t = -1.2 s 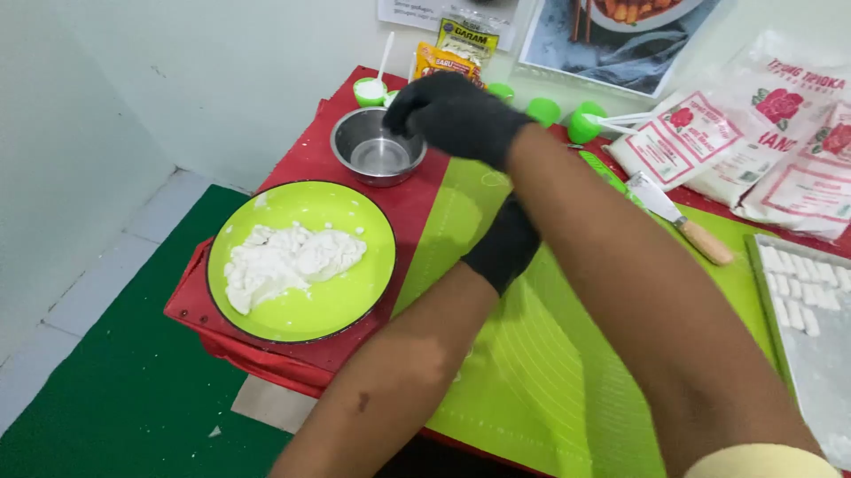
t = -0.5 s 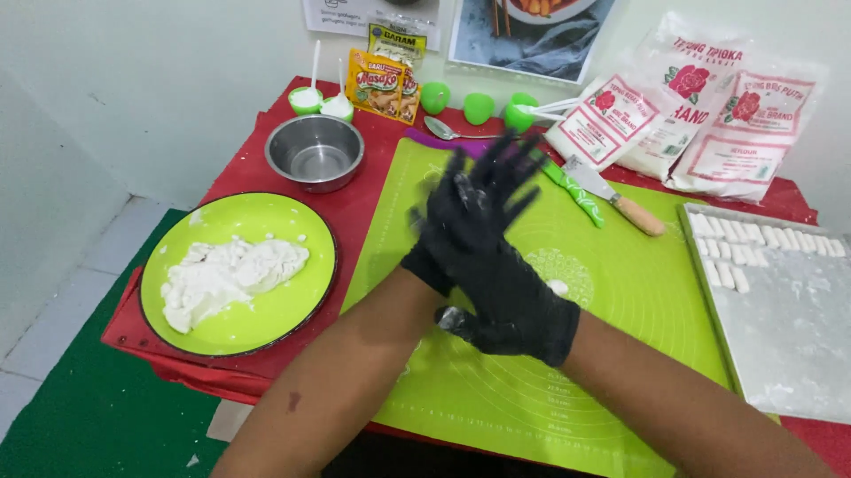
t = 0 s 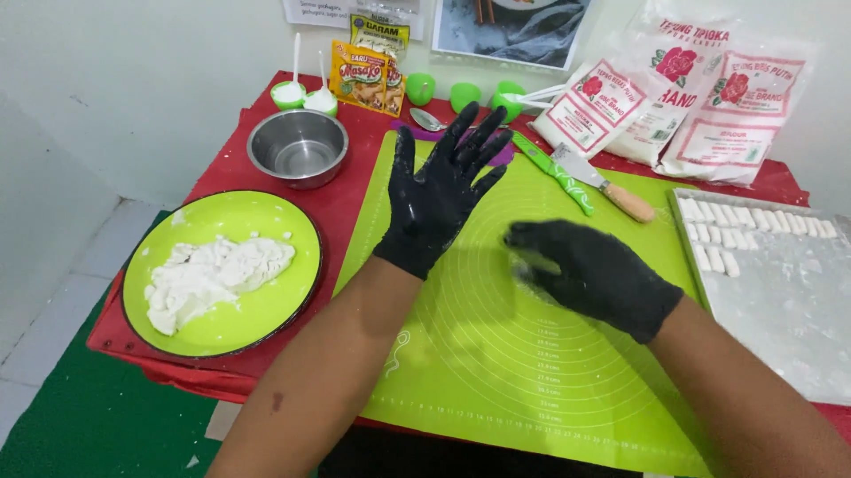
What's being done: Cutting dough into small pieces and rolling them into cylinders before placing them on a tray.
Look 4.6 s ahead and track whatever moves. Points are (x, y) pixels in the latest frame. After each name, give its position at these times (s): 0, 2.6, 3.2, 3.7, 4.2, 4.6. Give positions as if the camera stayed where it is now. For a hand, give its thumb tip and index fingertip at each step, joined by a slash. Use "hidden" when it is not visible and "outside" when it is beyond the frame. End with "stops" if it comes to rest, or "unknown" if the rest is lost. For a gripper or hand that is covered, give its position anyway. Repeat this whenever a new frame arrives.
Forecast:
left hand: (398, 128)/(474, 103) (417, 129)/(453, 114) (454, 142)/(500, 116) (443, 142)/(476, 122) (471, 154)/(512, 138) (405, 142)/(416, 110)
right hand: (519, 274)/(510, 235) (446, 180)/(428, 142) (465, 189)/(473, 137) (489, 195)/(484, 129) (526, 140)/(529, 128) (448, 227)/(441, 182)

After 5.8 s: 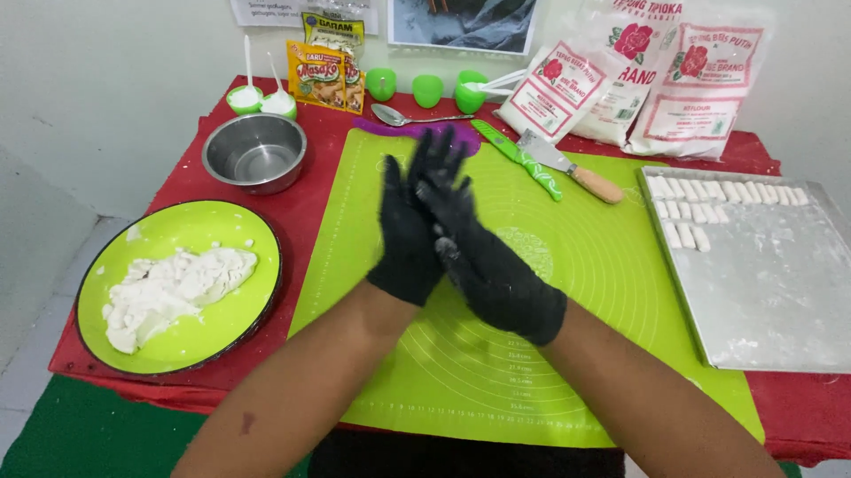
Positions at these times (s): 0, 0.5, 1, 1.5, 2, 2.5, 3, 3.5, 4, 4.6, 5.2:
small white dough piece: hidden (516, 197) (512, 193) hidden hidden hidden (433, 233) (444, 227) (456, 219) (479, 219) (496, 190)
left hand: (390, 156)/(437, 132) (509, 194)/(514, 166) (511, 189)/(511, 158) (405, 143)/(469, 129) (399, 146)/(457, 133) (435, 153)/(480, 141) (368, 138)/(409, 109) (491, 182)/(525, 173) (414, 134)/(434, 104) (405, 129)/(425, 105) (503, 206)/(493, 172)
right hand: (437, 235)/(421, 183) (495, 201)/(508, 174) (494, 203)/(509, 167) (428, 240)/(419, 188) (437, 236)/(415, 182) (446, 223)/(451, 169) (427, 246)/(421, 221) (505, 175)/(526, 108) (442, 236)/(445, 200) (475, 214)/(466, 199) (491, 199)/(492, 175)

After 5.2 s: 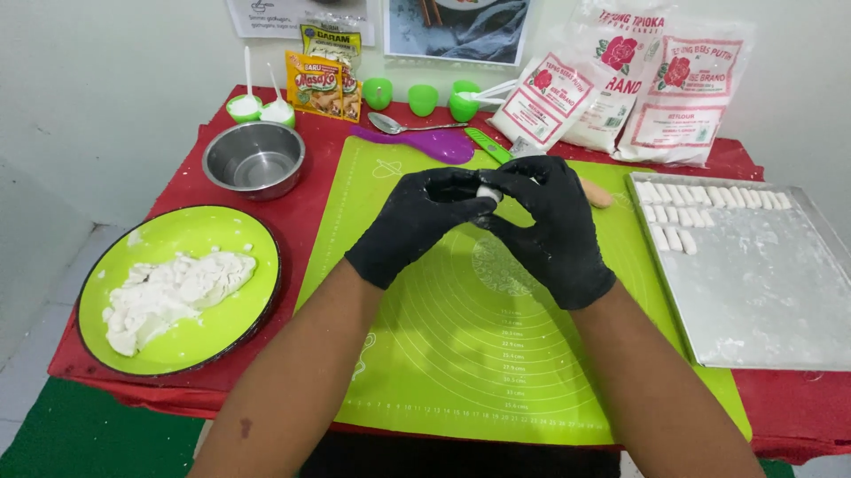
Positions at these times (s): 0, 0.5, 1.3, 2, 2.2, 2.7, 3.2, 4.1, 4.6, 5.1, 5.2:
small white dough piece: (488, 194) (492, 197) (490, 192) (487, 187) (487, 187) (496, 192) hidden hidden (424, 241) (491, 193) (493, 195)
left hand: (495, 210)/(485, 177) (461, 187)/(484, 165) (370, 143)/(413, 117) (489, 200)/(480, 160) (489, 199)/(481, 147) (468, 154)/(484, 144) (447, 169)/(484, 150) (464, 170)/(508, 165) (358, 143)/(391, 113) (501, 208)/(491, 175) (498, 205)/(490, 176)
right hand: (483, 203)/(483, 180) (488, 203)/(485, 179) (422, 233)/(401, 192) (478, 192)/(483, 168) (484, 191)/(482, 172) (482, 197)/(486, 169) (515, 166)/(520, 116) (493, 198)/(517, 166) (419, 252)/(407, 215) (485, 207)/(481, 177) (490, 203)/(482, 181)

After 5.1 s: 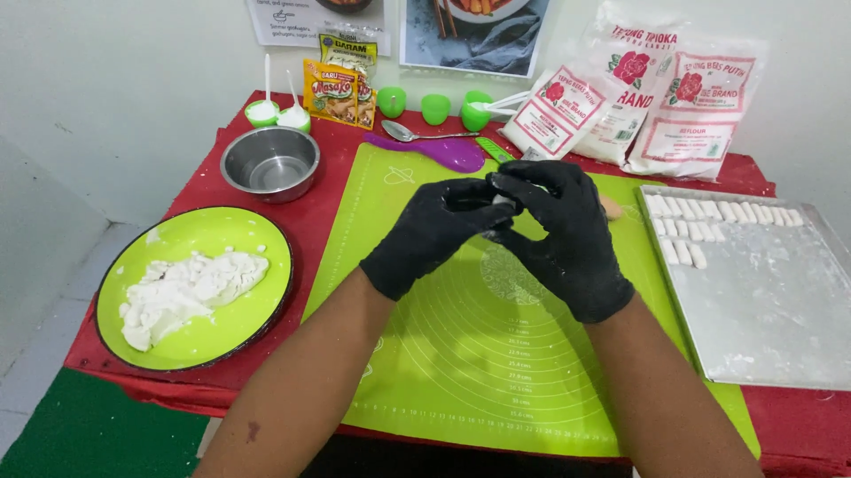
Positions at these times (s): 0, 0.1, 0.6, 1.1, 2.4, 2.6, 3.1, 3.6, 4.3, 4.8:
small white dough piece: (503, 202) (504, 204) (511, 213) (499, 260) (499, 258) (493, 256) (495, 263) (496, 256) stops
left hand: (512, 216)/(503, 184) (509, 214)/(502, 185) (480, 177)/(486, 184) (466, 240)/(469, 222) stops
right hand: (496, 215)/(493, 186) (501, 212)/(495, 189) (505, 219)/(500, 203) (492, 268)/(483, 252) (496, 265)/(481, 249) (497, 267)/(476, 247) (497, 265)/(477, 253) (495, 264)/(480, 248) (490, 269)/(483, 246) (495, 263)/(476, 236)

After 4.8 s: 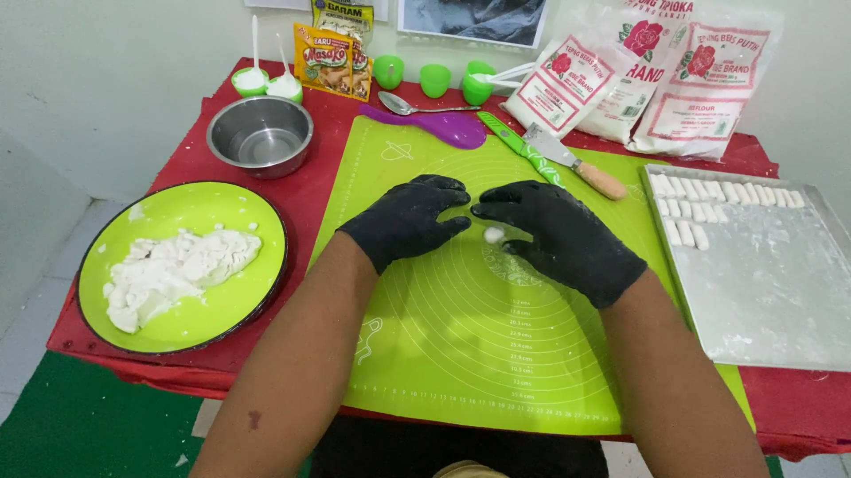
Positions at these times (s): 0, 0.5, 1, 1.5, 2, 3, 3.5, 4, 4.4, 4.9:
small white dough piece: (493, 235) (490, 237) (491, 239) (492, 237) (491, 235) hidden hidden hidden (543, 271) hidden
left hand: (469, 218)/(469, 199) (469, 218)/(470, 200) (468, 216)/(469, 198) (468, 214)/(468, 199) (464, 212)/(467, 199) (442, 284)/(435, 179) (440, 288)/(418, 175) (440, 289)/(419, 179) (434, 290)/(419, 175) (441, 287)/(421, 178)
right hand: (496, 242)/(478, 213) (495, 245)/(474, 220) (493, 240)/(479, 221) (488, 240)/(475, 214) (495, 249)/(476, 212) (529, 326)/(516, 258) (416, 171)/(396, 136) (484, 278)/(466, 219) (567, 328)/(552, 265) (429, 210)/(414, 171)

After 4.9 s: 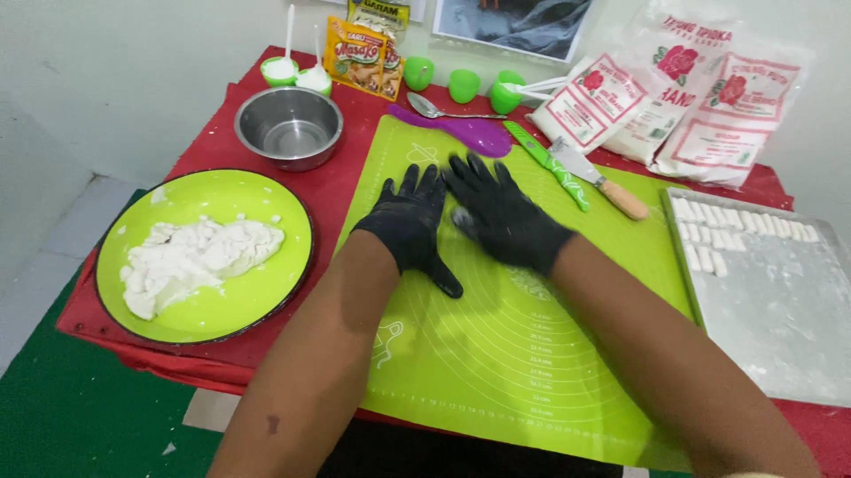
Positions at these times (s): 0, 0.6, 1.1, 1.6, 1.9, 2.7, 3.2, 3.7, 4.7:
small white dough piece: hidden hidden (558, 277) (509, 236) (484, 215) (491, 211) stops
left hand: (460, 294)/(445, 183) (459, 292)/(444, 182) (455, 297)/(445, 179) (456, 295)/(445, 183) (459, 293)/(444, 182) (490, 217)/(485, 204) (485, 214)/(486, 192) (485, 214)/(489, 188) (485, 214)/(492, 185)
right hand: (453, 215)/(440, 175) (487, 276)/(481, 215) (577, 333)/(571, 263) (436, 174)/(419, 136) (449, 164)/(437, 116) (502, 213)/(499, 204) stops

